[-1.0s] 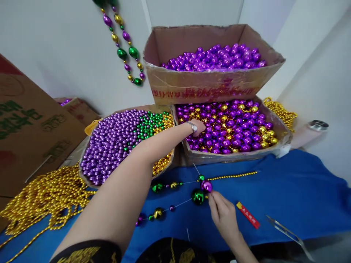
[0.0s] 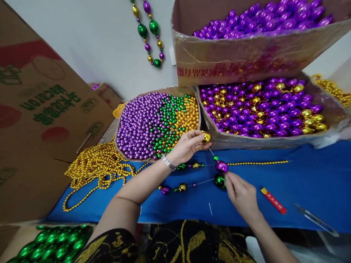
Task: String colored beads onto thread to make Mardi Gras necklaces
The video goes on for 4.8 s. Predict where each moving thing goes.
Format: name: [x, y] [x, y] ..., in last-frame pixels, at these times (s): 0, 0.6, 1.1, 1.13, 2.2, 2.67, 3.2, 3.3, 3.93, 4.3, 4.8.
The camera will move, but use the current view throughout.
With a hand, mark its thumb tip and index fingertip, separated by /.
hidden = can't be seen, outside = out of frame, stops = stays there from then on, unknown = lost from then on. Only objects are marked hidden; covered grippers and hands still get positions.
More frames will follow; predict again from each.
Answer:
partly strung bead necklace: [183, 188] [182, 187] [181, 187] [181, 187] [181, 186] [180, 187] [181, 186] [181, 186] [181, 187] [184, 186] [185, 180]
long beading needle: [212, 152] [210, 154] [208, 156] [207, 156] [202, 157] [199, 150] [196, 147] [195, 148] [197, 152] [209, 173] [212, 172]
small green bead: [216, 159] [213, 157] [210, 159] [210, 160] [205, 161] [209, 162] [207, 161] [205, 161] [207, 164] hidden hidden
gold oval bead: [206, 137] [203, 143] [198, 148] [198, 148] [192, 149] [201, 156] [199, 153] [197, 153] [200, 156] [206, 176] [214, 193]
small purple bead: hidden hidden hidden hidden hidden hidden [184, 135] [185, 139] [192, 147] [200, 160] [210, 177]
left hand: [205, 136]/[204, 135] [206, 144]/[203, 140] [203, 152]/[199, 144] [203, 152]/[199, 145] [197, 153]/[192, 146] [185, 141]/[186, 134] [181, 134]/[185, 131] [185, 138]/[188, 135] [194, 149]/[192, 145] [204, 169]/[205, 170] [209, 166]/[210, 163]
right hand: [226, 177]/[223, 176] [224, 177]/[220, 173] [222, 176]/[219, 169] [221, 176]/[218, 170] [214, 176]/[213, 172] [215, 175]/[214, 173] [215, 177]/[213, 174] [215, 177]/[213, 174] [218, 179]/[215, 176] [218, 189]/[217, 182] [219, 185]/[215, 182]

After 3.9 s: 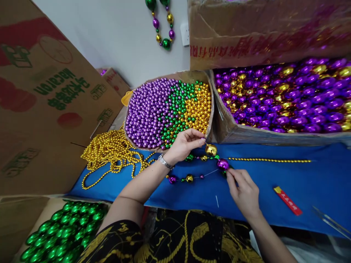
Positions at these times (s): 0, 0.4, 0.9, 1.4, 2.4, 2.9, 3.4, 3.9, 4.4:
partly strung bead necklace: [189, 178] [192, 178] [194, 173] [189, 168] [180, 179] [176, 170] [173, 174] [167, 178] [170, 172]
long beading needle: [207, 145] [219, 167] [225, 168] [339, 176] [320, 169] [314, 166] [287, 148] [190, 175] [193, 174]
small green bead: [217, 157] hidden hidden hidden [182, 169] stops
gold oval bead: [211, 150] [217, 171] [226, 189] [223, 189] [187, 169] stops
small purple bead: [203, 140] [211, 153] [221, 171] [229, 186] [196, 170] stops
large green oval bead: hidden hidden hidden hidden hidden hidden hidden [150, 160] [172, 163]
left hand: [206, 142]/[203, 137] [216, 164]/[216, 164] [224, 162]/[225, 158] [225, 190]/[222, 183] [178, 177]/[180, 176] [81, 215]/[78, 216] unknown
right hand: [229, 175]/[226, 171] [227, 183]/[226, 176] [231, 181]/[226, 177] [324, 184]/[311, 188] outside [308, 165]/[302, 163] [269, 167]/[264, 162] [204, 193]/[200, 189] [208, 194]/[202, 188]

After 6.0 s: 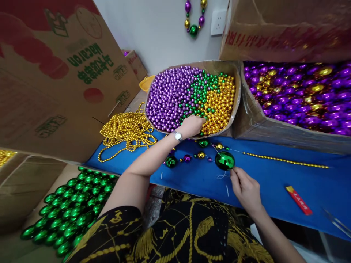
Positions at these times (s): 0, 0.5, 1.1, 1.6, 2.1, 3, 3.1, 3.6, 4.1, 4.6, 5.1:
partly strung bead necklace: [188, 158] [190, 158] [187, 156] [173, 157] [182, 146] [215, 154] [215, 154] [211, 154] [209, 154] [193, 153] [175, 152]
long beading needle: [215, 148] [222, 144] [222, 146] [235, 169] [260, 155] [267, 141] [267, 142] [249, 142] [247, 145] [242, 149] [240, 153]
large green oval bead: [225, 161] [231, 158] [231, 160] [230, 163] [235, 163] stops
small gold bead: hidden [213, 130] [214, 136] [225, 153] [232, 158] [246, 168] stops
purple oval bead: hidden hidden hidden hidden hidden [300, 101] [295, 99] [250, 117] [250, 123] [237, 131] [236, 141]
left hand: [200, 125]/[202, 125] [216, 129]/[217, 127] [218, 135]/[221, 136] [231, 154]/[232, 151] [267, 149]/[269, 150] [291, 111]/[302, 106] [300, 103]/[305, 95] [249, 111]/[249, 110] [252, 127]/[251, 117] [242, 136]/[235, 124] [237, 144]/[233, 128]
right hand: [232, 173]/[228, 171] [239, 172]/[235, 170] [240, 173]/[236, 171] [237, 173]/[233, 172] [255, 164]/[251, 155] [265, 163]/[258, 155] [265, 164]/[257, 156] [253, 164]/[247, 156] [251, 164]/[245, 158] [246, 166]/[243, 159] [243, 166]/[241, 159]

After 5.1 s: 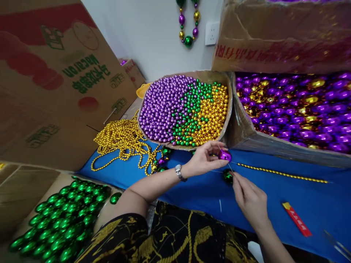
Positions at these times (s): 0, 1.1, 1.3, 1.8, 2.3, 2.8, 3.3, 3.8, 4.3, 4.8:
partly strung bead necklace: [165, 164] [196, 169] [197, 169] [205, 169] [209, 170] [204, 171] [199, 170] [166, 169] [180, 170] [179, 170]
long beading needle: [231, 167] [221, 155] [221, 156] [248, 161] [252, 162] [252, 154] [228, 155] [229, 159] [225, 159] [235, 153]
purple oval bead: [225, 156] [228, 170] [229, 170] [257, 177] [261, 179] [258, 176] [236, 175] [235, 173] [231, 171] [237, 176]
small green bead: hidden [215, 141] [219, 146] [253, 169] [257, 170] [255, 165] [232, 163] [231, 162] [226, 161] [225, 164]
gold oval bead: hidden hidden hidden hidden hidden [256, 120] [226, 139] [230, 150] [223, 154] [235, 162]
left hand: [225, 161]/[222, 142] [215, 140]/[218, 138] [222, 149]/[227, 143] [259, 106]/[262, 108] [248, 117]/[251, 115] [258, 115]/[257, 111] [222, 131]/[223, 137] [230, 152]/[225, 145] [226, 158]/[220, 149] [187, 144]/[191, 141]
right hand: [234, 181]/[231, 173] [233, 182]/[228, 176] [235, 182]/[230, 176] [261, 186]/[255, 188] [269, 188]/[260, 189] [259, 189]/[253, 186] [240, 187]/[236, 182] [238, 185]/[235, 180] [236, 185]/[233, 178] [235, 185]/[234, 184]

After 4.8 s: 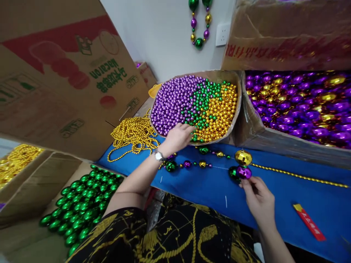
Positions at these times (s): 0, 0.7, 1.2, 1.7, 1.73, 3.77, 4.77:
partly strung bead necklace: [187, 164] [204, 164] [204, 164] [189, 165] [189, 164] [204, 165] [206, 168]
long beading needle: [242, 150] [230, 163] [231, 163] hidden hidden [281, 168] outside
purple oval bead: [245, 172] [237, 172] [238, 172] [253, 187] [254, 189] [254, 186] hidden
gold oval bead: [243, 158] [225, 155] [227, 155] [247, 177] [250, 180] [244, 174] [244, 174]
left hand: [195, 138]/[199, 136] [218, 141]/[221, 139] [221, 145]/[226, 141] [247, 174]/[245, 170] [249, 177]/[247, 174] [114, 190]/[108, 192] [240, 209]/[242, 194]
right hand: [241, 180]/[241, 180] [242, 184]/[238, 180] [245, 185]/[241, 180] [255, 194]/[256, 186] [254, 195]/[256, 187] [278, 192]/[269, 186] outside

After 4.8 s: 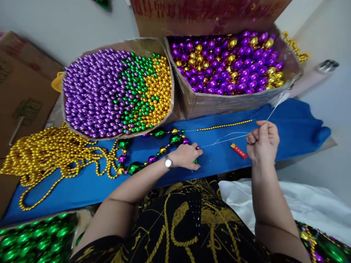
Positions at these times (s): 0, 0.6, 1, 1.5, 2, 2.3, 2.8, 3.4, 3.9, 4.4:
partly strung bead necklace: [163, 150] [132, 168] [132, 170] [149, 160] [149, 159] [148, 160] [157, 148] [156, 148] [159, 148] [161, 144]
long beading needle: [275, 107] [199, 140] [195, 146] [199, 148] [200, 147] [197, 140] [192, 128] [188, 131] [207, 144] [210, 133]
large green oval bead: [195, 161] [178, 131] [175, 129] [184, 137] [185, 139] [194, 144] [200, 141] [196, 143] [200, 152] [207, 146]
small gold bead: hidden hidden hidden hidden hidden hidden hidden [179, 120] [197, 143] hidden
left hand: [200, 168]/[201, 156] [174, 123]/[181, 124] [167, 120]/[176, 123] [185, 139]/[183, 129] [185, 140]/[183, 130] [192, 150]/[190, 132] [162, 110]/[167, 109] [178, 117]/[182, 117] [199, 145]/[197, 146] [224, 82]/[223, 87]
right hand: [266, 122]/[260, 126] [213, 156]/[208, 154] [208, 159]/[203, 156] [206, 157]/[201, 154] [205, 155]/[202, 149] [204, 152]/[201, 151] [206, 151]/[204, 150] [206, 154]/[202, 151] [209, 155]/[208, 148] [212, 144]/[206, 140]

